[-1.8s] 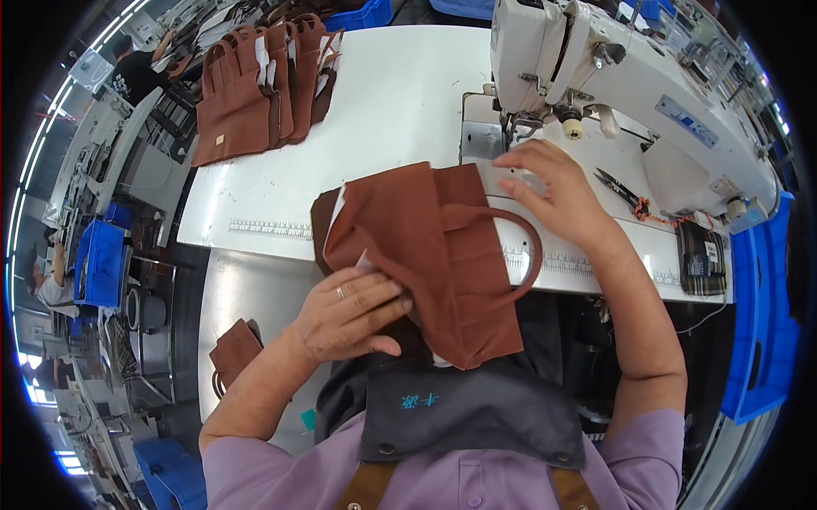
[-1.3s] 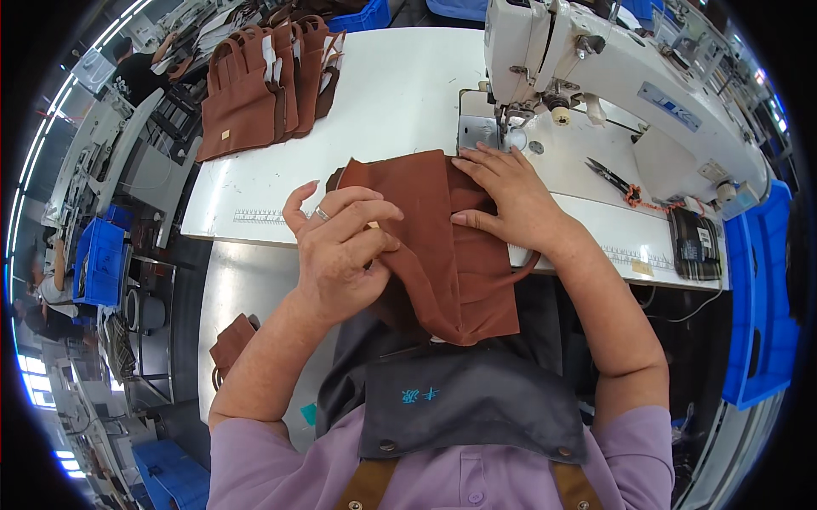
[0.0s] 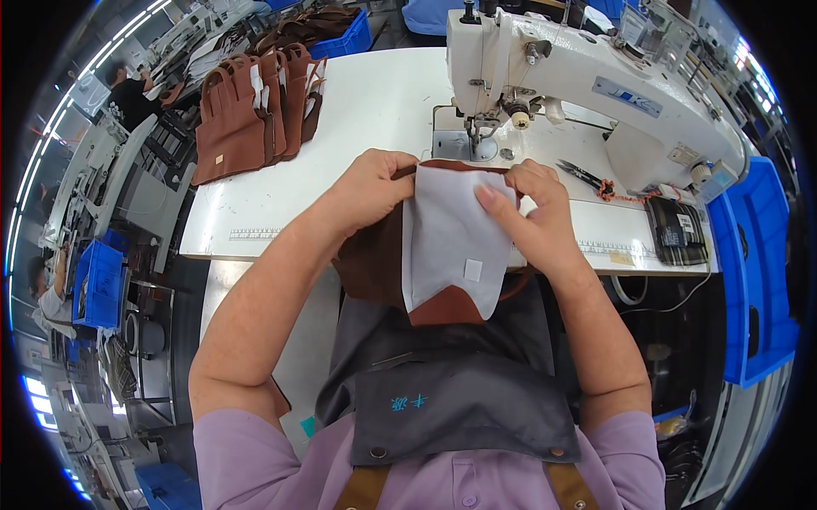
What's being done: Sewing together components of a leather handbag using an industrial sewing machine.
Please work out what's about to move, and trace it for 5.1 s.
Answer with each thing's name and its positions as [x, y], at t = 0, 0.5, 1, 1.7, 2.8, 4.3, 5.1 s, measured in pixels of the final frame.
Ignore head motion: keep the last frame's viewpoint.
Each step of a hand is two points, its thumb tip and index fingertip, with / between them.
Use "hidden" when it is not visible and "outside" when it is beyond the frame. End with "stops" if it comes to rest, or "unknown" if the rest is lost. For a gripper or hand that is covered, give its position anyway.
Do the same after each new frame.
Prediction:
brown leather handbag piece with white lining: [428, 242] [465, 273] [442, 298] [415, 292] [402, 290] [411, 307] [424, 301]
left hand: [424, 181]/[432, 185] [467, 242]/[462, 230] [438, 270]/[441, 255] [407, 262]/[409, 254] [391, 269]/[381, 258] [384, 292]/[370, 293] [399, 273]/[390, 247]
right hand: [493, 200]/[508, 203] [532, 305]/[552, 297] [461, 274]/[467, 256] [433, 271]/[439, 253] [418, 266]/[421, 256] [422, 283]/[441, 279] [438, 272]/[437, 265]

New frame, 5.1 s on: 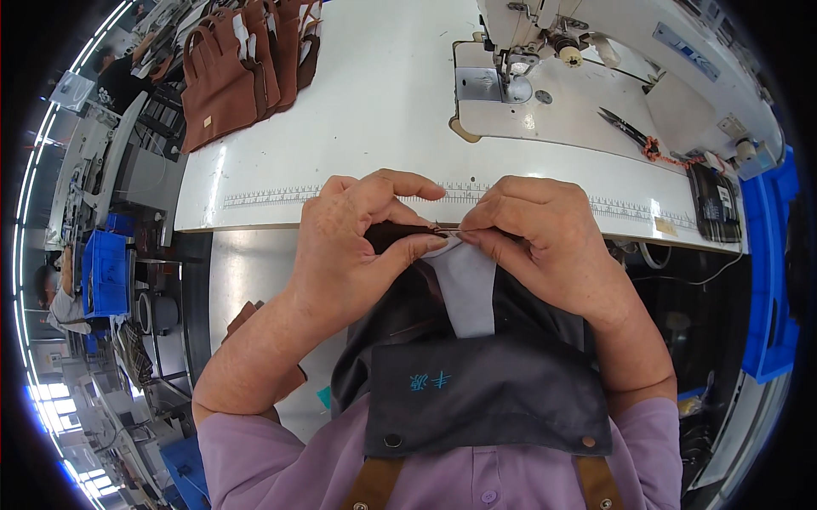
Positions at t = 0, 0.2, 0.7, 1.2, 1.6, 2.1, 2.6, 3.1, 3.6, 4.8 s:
brown leather handbag piece with white lining: [457, 274] [464, 269] [496, 221] [511, 194] [516, 183] [514, 179] [513, 177] [507, 177] [497, 167] [414, 96]
left hand: [424, 238]/[413, 207] [433, 227]/[438, 216] [499, 133]/[493, 127] [496, 141]/[513, 122] [487, 139]/[513, 111] [487, 132]/[512, 105] [486, 132]/[511, 105] [484, 125]/[509, 98] [478, 112]/[503, 94] [474, 124]/[495, 103]
right hand: [473, 237]/[472, 229] [486, 229]/[486, 218] [533, 131]/[531, 128] [540, 122]/[531, 113] [530, 111]/[537, 107] [533, 111]/[536, 99] [532, 107]/[535, 96] [532, 104]/[533, 92] [525, 101]/[533, 92] [530, 112]/[527, 100]

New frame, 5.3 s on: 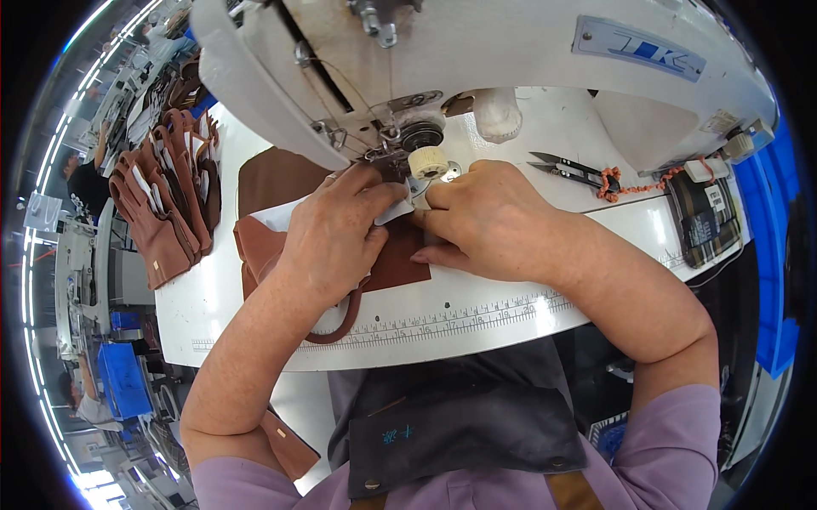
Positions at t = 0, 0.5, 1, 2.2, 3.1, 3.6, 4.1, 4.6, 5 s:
left hand: [376, 226]/[397, 194] [378, 227]/[397, 194] [378, 219]/[396, 195] [393, 224]/[396, 188] [389, 217]/[396, 203] [387, 227]/[398, 205] stops
right hand: [427, 253]/[435, 227] [428, 257]/[437, 229] [436, 251]/[440, 223] [440, 239]/[433, 209] [441, 243]/[441, 221] [435, 246]/[449, 226] [436, 250]/[448, 228] [440, 226]/[423, 200] [443, 219]/[430, 198]

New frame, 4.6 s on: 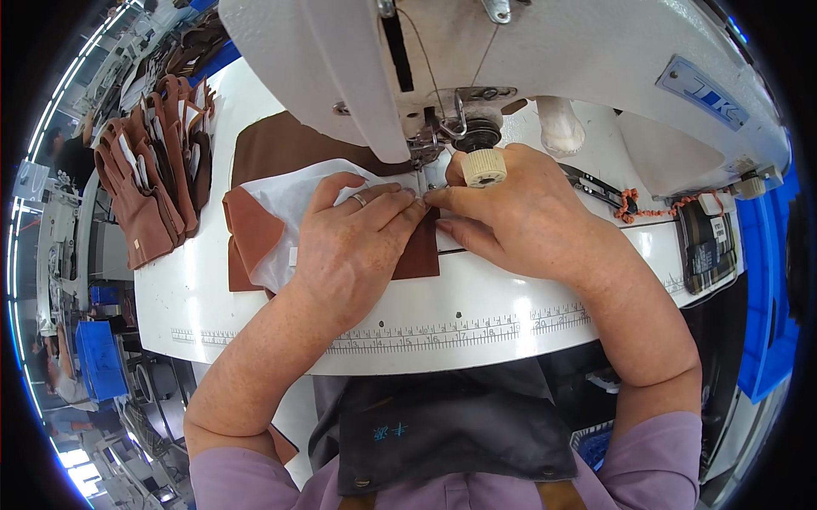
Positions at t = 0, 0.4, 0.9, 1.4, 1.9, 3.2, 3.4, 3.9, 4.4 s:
brown leather handbag piece with white lining: [306, 198] [304, 198] [300, 182] [300, 175] [297, 180] [293, 332] [243, 358] [247, 461] [349, 429]
left hand: [399, 227]/[416, 209] [400, 222]/[415, 205] [399, 198]/[410, 182] [399, 191]/[411, 173] [399, 188]/[409, 175] [318, 275]/[314, 262] [224, 300]/[221, 281] [180, 449]/[166, 423] [261, 391]/[247, 398]
right hand: [454, 229]/[439, 199] [458, 221]/[445, 197] [451, 205]/[441, 173] [469, 147]/[472, 139] [498, 113]/[466, 114] [427, 278]/[440, 252] [385, 428]/[366, 348] [406, 425]/[407, 397] [273, 414]/[319, 360]

